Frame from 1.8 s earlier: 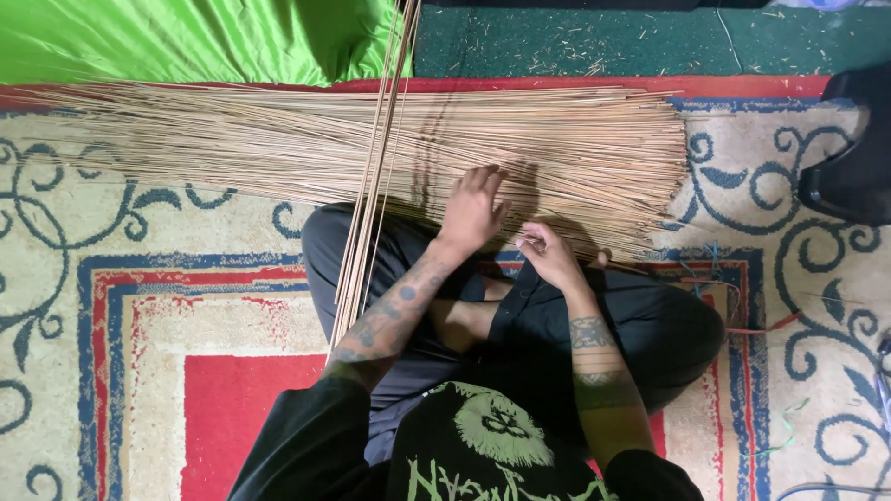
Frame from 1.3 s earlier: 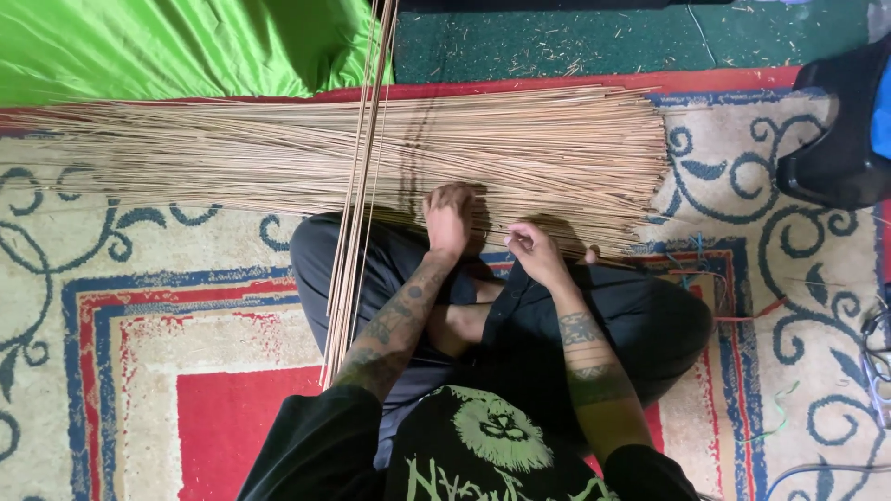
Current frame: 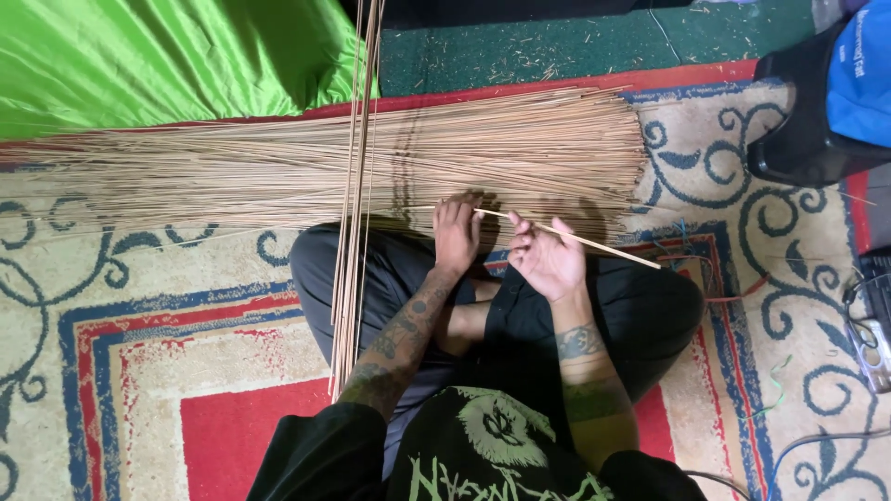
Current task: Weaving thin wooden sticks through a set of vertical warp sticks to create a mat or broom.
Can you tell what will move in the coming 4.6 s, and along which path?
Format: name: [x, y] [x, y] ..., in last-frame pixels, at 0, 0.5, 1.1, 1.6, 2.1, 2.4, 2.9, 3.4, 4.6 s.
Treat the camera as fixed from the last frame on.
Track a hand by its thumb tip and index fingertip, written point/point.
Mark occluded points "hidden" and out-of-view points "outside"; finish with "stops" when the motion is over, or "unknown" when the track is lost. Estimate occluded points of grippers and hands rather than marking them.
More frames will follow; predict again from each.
long thin wooden stick: [508, 216] [611, 184] [697, 140] [769, 349] [613, 312] [613, 321] [607, 325] [580, 255] [489, 226]
left hand: [482, 213]/[478, 204] [452, 212]/[449, 206] [438, 216]/[420, 193] [444, 215]/[439, 207] [484, 222]/[488, 214] [464, 218]/[462, 213] [465, 206]/[472, 201] [440, 191]/[444, 183] [397, 193]/[398, 184]
right hand: [557, 220]/[515, 213] [756, 265]/[704, 215] [735, 367]/[762, 315] [822, 362]/[786, 382] [533, 228]/[525, 211] [499, 236]/[487, 224] [497, 237]/[479, 231] [559, 220]/[533, 214] [546, 228]/[526, 228]

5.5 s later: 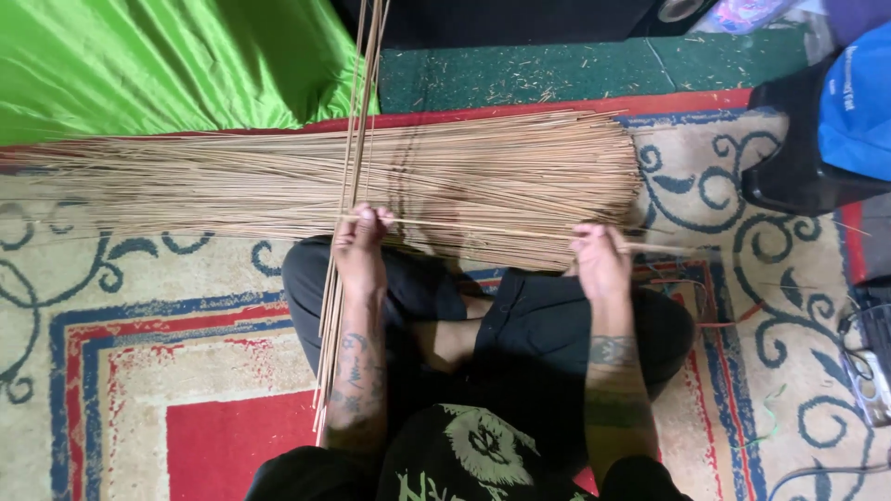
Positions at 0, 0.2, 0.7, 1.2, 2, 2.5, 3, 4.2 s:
long thin wooden stick: [466, 227] [464, 225] [456, 238] [439, 232] [435, 228] [474, 235] stops
left hand: [368, 213]/[369, 206] [322, 211]/[324, 209] [393, 221]/[388, 208] [412, 230]/[410, 217] [346, 222]/[356, 210] [425, 233]/[426, 224] [366, 224]/[370, 214] [361, 223]/[358, 222]
right hand: [599, 229]/[596, 228] [624, 222]/[608, 223] [553, 233]/[547, 234] [582, 225]/[576, 226] [600, 225]/[588, 221] [553, 236]/[542, 229] [569, 229]/[564, 221] [552, 233]/[558, 222]

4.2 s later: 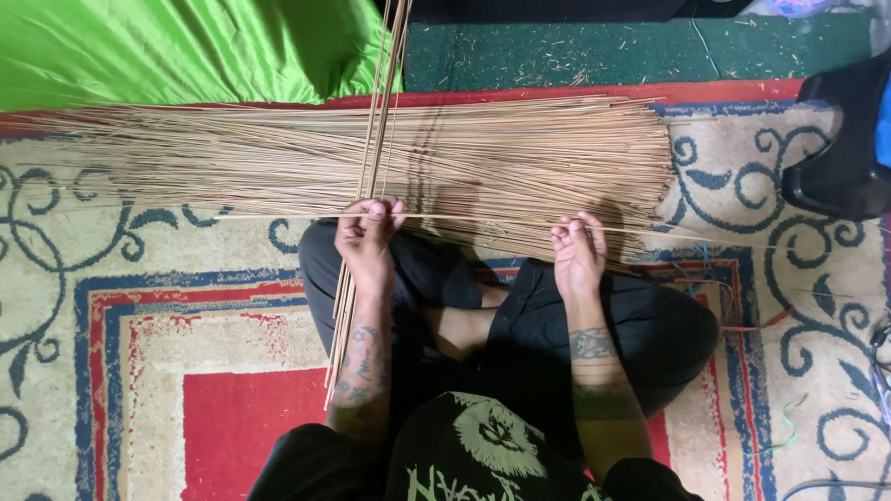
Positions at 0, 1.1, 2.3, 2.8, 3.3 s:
long thin wooden stick: [487, 220] [452, 226] [463, 229] [527, 236] [622, 252]
left hand: [378, 205]/[376, 203] [408, 215]/[401, 206] [312, 216]/[317, 212] [449, 236]/[449, 230] [522, 337]/[527, 330]
right hand: [574, 224]/[581, 213] [572, 226]/[579, 219] [668, 235]/[666, 223] [617, 237]/[615, 224] [692, 234]/[691, 214]

